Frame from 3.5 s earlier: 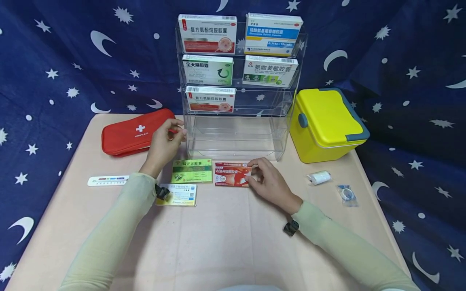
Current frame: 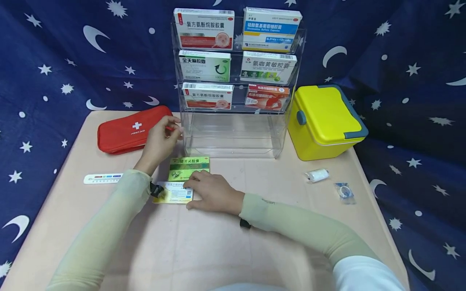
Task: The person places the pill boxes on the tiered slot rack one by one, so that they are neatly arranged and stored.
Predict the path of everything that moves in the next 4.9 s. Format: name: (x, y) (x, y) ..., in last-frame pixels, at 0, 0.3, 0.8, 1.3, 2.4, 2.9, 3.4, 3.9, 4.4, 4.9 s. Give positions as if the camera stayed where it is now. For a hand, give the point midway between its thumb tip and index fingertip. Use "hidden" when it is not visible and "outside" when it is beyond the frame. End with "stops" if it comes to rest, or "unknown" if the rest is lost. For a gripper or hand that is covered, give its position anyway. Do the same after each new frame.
white and yellow pill box: (173, 192) (179, 196) (198, 198) (198, 199) (201, 192) (208, 133) (202, 121) (203, 125) stops
right hand: (188, 198) (194, 199) (218, 192) (217, 193) (220, 192) (229, 132) (220, 116) (221, 121) (215, 140) (204, 176)

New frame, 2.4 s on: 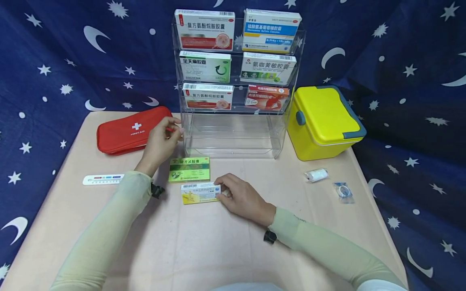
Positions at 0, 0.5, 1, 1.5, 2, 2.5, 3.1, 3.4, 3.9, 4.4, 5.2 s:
white and yellow pill box: (201, 192) (209, 133) (202, 122) (203, 125) stops
lime green pill box: (189, 170) (189, 170) (189, 170) (189, 170) (189, 170) (189, 169) (196, 176) (195, 177) (196, 177) (197, 174) (215, 157)
right hand: (221, 192) (230, 132) (221, 117) (222, 121) (216, 140) (205, 176) (214, 182) (216, 173) (214, 172) (216, 171) (238, 151)

